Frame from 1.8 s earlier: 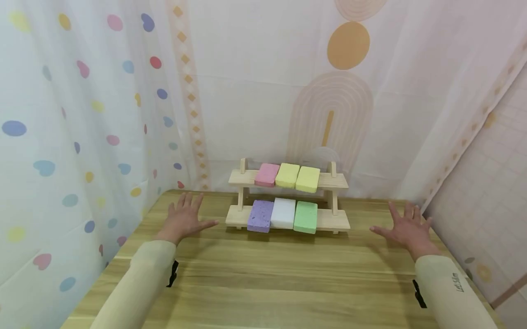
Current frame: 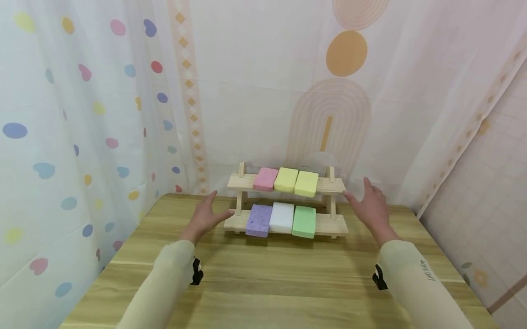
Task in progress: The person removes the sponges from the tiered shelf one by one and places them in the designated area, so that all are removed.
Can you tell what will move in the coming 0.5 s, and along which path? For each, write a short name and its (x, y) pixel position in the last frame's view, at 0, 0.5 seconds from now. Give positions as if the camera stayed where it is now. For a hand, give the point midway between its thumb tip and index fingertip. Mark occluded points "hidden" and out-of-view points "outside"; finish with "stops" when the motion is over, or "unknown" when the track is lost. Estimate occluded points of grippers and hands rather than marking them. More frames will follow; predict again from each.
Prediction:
right hand: (342, 184) (329, 177)

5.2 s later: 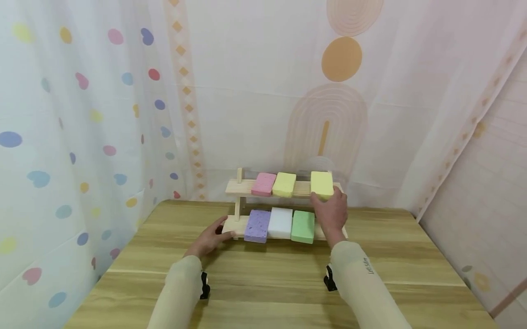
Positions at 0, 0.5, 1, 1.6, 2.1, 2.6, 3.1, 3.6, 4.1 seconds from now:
yellow sponge: (322, 184) (340, 181) (359, 184) (369, 200) (368, 209) (367, 216) (369, 223) (370, 229) (365, 231)
right hand: (310, 189) (326, 187) (345, 190) (357, 204) (353, 214) (355, 221) (357, 229) (359, 234) (355, 236)

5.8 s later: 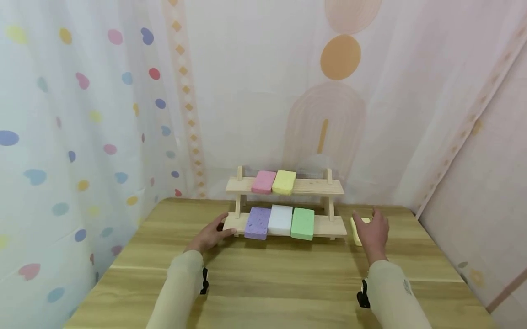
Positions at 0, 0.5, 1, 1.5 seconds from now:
right hand: (350, 209) (328, 194) (300, 184) (280, 183)

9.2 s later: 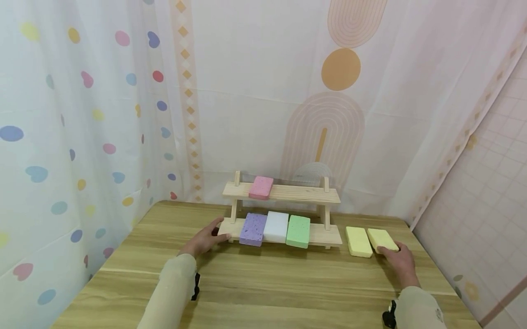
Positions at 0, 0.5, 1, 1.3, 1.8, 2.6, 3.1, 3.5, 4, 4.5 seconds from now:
right hand: (373, 243) (374, 241) (378, 236) (378, 231) (372, 223) (351, 208) (331, 199) (314, 191) (297, 189) (276, 188)

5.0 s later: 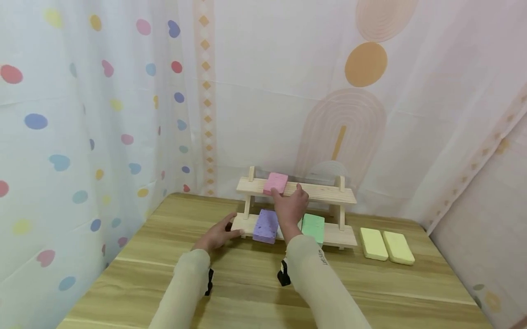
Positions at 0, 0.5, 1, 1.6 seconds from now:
right hand: (273, 185) (264, 186) (262, 188) (265, 190)

